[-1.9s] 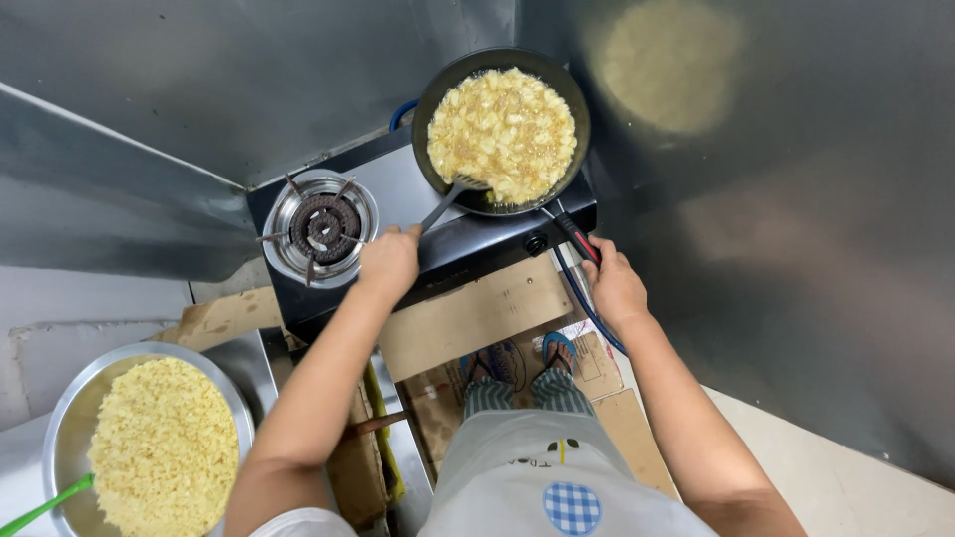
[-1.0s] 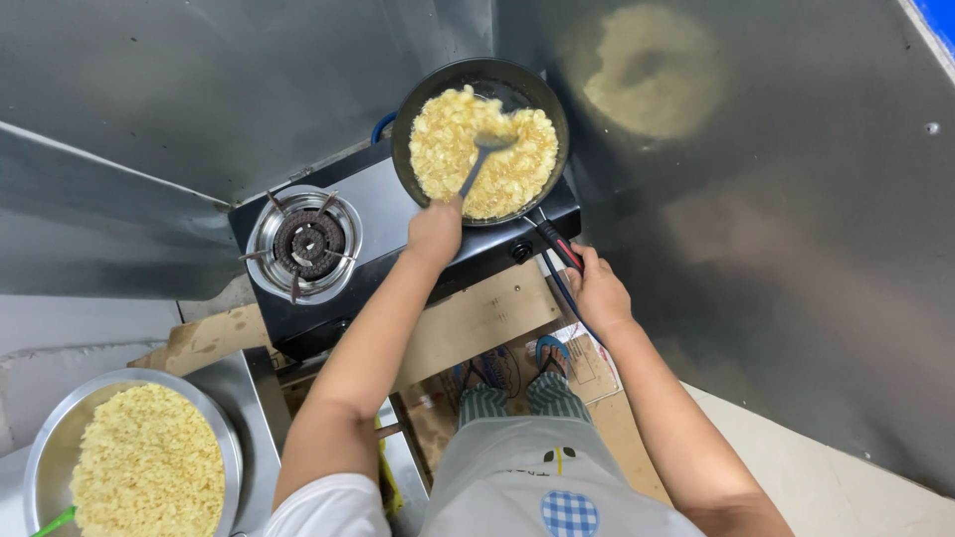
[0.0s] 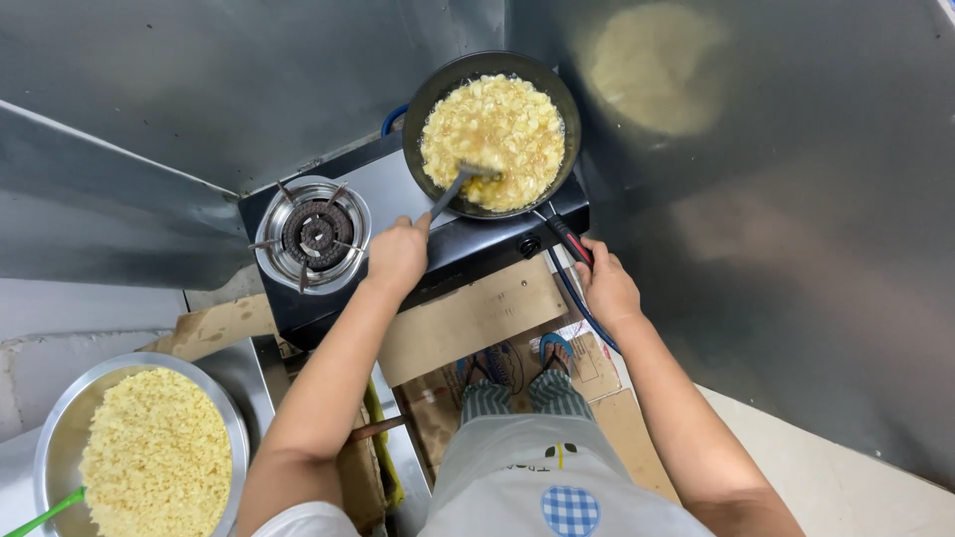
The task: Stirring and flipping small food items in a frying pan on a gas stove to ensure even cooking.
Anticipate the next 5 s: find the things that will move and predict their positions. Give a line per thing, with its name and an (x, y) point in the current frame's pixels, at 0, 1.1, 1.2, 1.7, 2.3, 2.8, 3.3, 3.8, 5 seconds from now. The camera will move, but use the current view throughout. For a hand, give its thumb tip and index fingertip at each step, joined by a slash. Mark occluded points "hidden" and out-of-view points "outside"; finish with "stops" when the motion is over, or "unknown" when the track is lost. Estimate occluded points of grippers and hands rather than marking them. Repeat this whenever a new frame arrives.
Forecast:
gray slotted spatula: (452, 192) (480, 162) (450, 148) (454, 197) (491, 192) (499, 180) (417, 159) (474, 184) (467, 177)
left hand: (418, 239)/(425, 218) (437, 220)/(446, 208) (423, 211)/(430, 197) (430, 218)/(442, 215) (458, 237)/(465, 225) (469, 240)/(475, 225) (406, 215)/(407, 200) (451, 215)/(458, 211) (444, 229)/(447, 222)

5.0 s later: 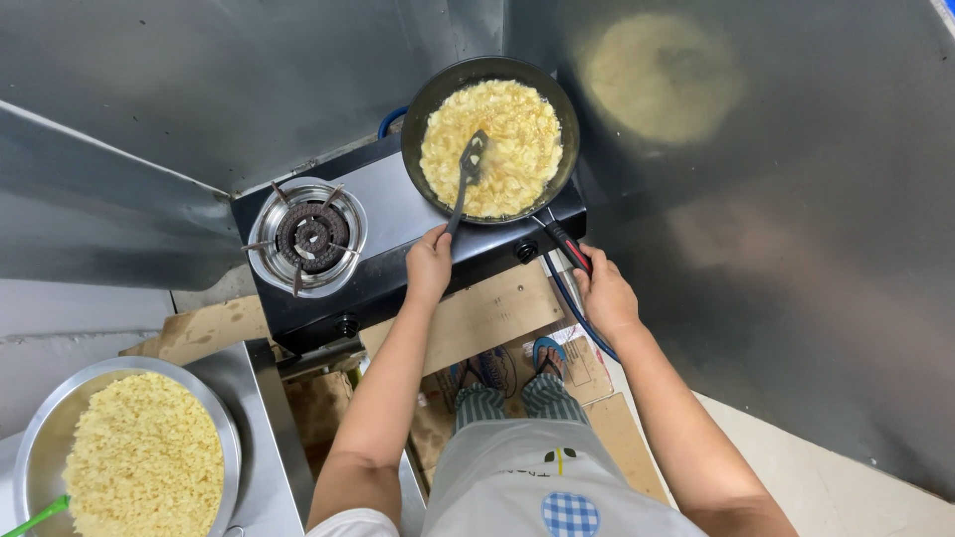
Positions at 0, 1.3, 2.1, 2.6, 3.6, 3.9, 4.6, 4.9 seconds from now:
gray slotted spatula: (464, 182) (407, 135) (498, 172) (445, 226) (470, 168) (441, 197) (470, 172) (488, 123)
left hand: (441, 234)/(443, 227) (397, 170)/(394, 166) (461, 202)/(473, 195) (411, 272)/(420, 256) (448, 215)/(452, 206) (407, 234)/(422, 224) (445, 215)/(449, 200) (468, 172)/(469, 155)

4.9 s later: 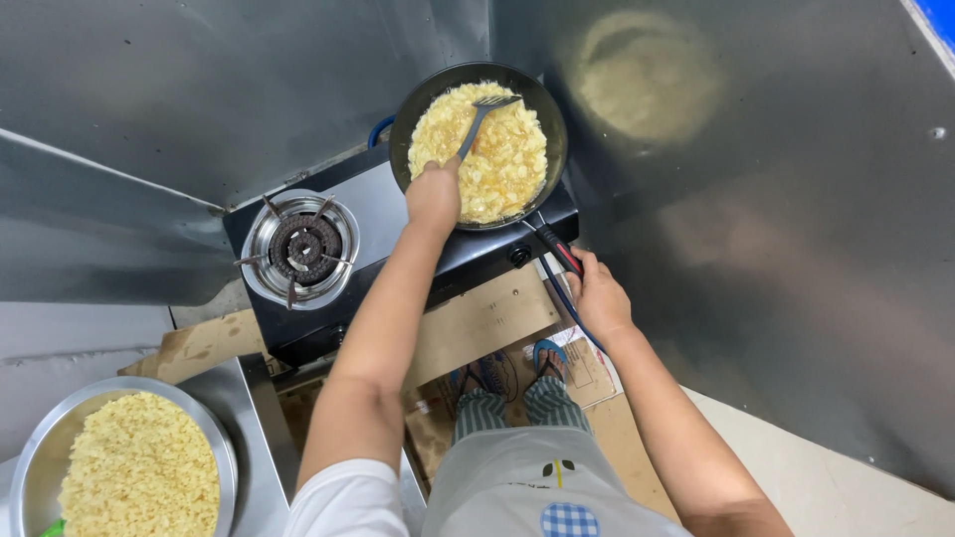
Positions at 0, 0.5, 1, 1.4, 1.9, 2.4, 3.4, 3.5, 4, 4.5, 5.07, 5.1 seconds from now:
gray slotted spatula: (475, 128) (447, 192) (412, 231) (424, 169) (452, 156) (426, 209) (468, 133) (476, 139) (451, 216) (436, 230) (443, 129) (444, 128)
left hand: (456, 178)/(457, 161) (417, 244)/(426, 228) (378, 272)/(391, 264) (398, 215)/(409, 195) (437, 204)/(442, 195) (391, 254)/(407, 240) (458, 179)/(459, 164) (462, 187)/(466, 173) (423, 265)/(434, 246) (407, 276)/(418, 259) (434, 184)/(435, 169) (436, 182)/(436, 168)

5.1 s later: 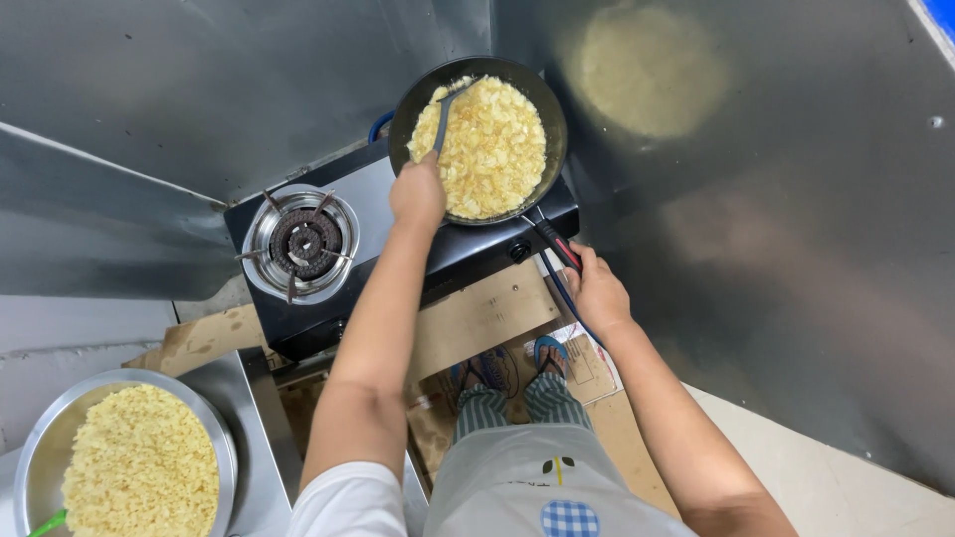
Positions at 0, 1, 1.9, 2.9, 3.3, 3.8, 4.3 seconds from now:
gray slotted spatula: (443, 119) (437, 234) (473, 180) (450, 174) (465, 170) stops
left hand: (436, 174)/(436, 160) (407, 271)/(421, 258) (456, 235)/(460, 219) (432, 218)/(438, 206) (451, 213)/(453, 210) (451, 216)/(452, 215) (450, 218)/(451, 227)

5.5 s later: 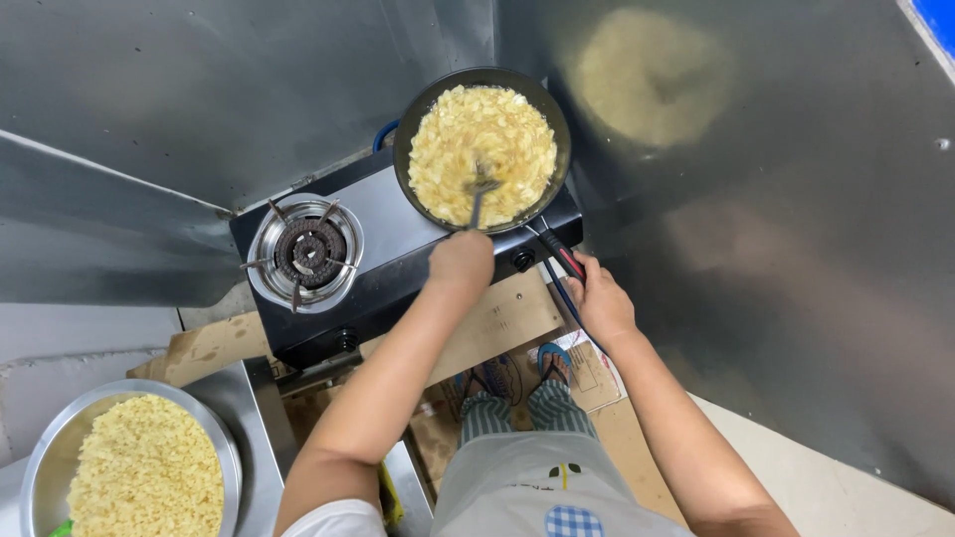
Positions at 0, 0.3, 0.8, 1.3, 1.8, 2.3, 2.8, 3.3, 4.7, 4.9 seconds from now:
gray slotted spatula: (477, 204) (446, 175) (448, 214) (460, 156) (431, 209) (443, 195) (459, 158) (451, 218) (468, 191) (461, 208)
left hand: (475, 254)/(474, 257) (425, 211)/(427, 213) (420, 254)/(428, 238) (447, 206)/(452, 188) (397, 246)/(411, 242) (410, 245)/(422, 225) (448, 208)/(454, 194) (424, 272)/(435, 249) (443, 243)/(452, 225) (441, 266)/(448, 245)

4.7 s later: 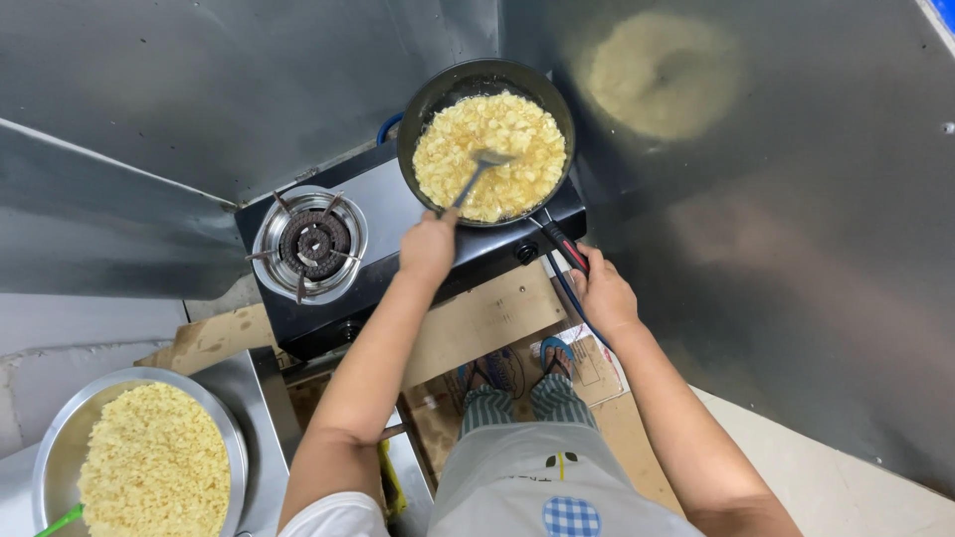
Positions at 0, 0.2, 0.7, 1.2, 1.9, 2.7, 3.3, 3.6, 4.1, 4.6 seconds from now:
gray slotted spatula: (470, 182) (463, 199) (438, 211) (424, 214) (418, 217) (437, 239) (446, 190) (418, 236) (444, 168) (469, 185)
left hand: (445, 234)/(454, 216) (443, 257)/(450, 236) (421, 261)/(427, 241) (417, 288)/(418, 268) (411, 295)/(412, 277) (405, 293)/(415, 274) (430, 244)/(438, 225) (389, 273)/(404, 259) (426, 219)/(429, 200) (445, 236)/(452, 217)

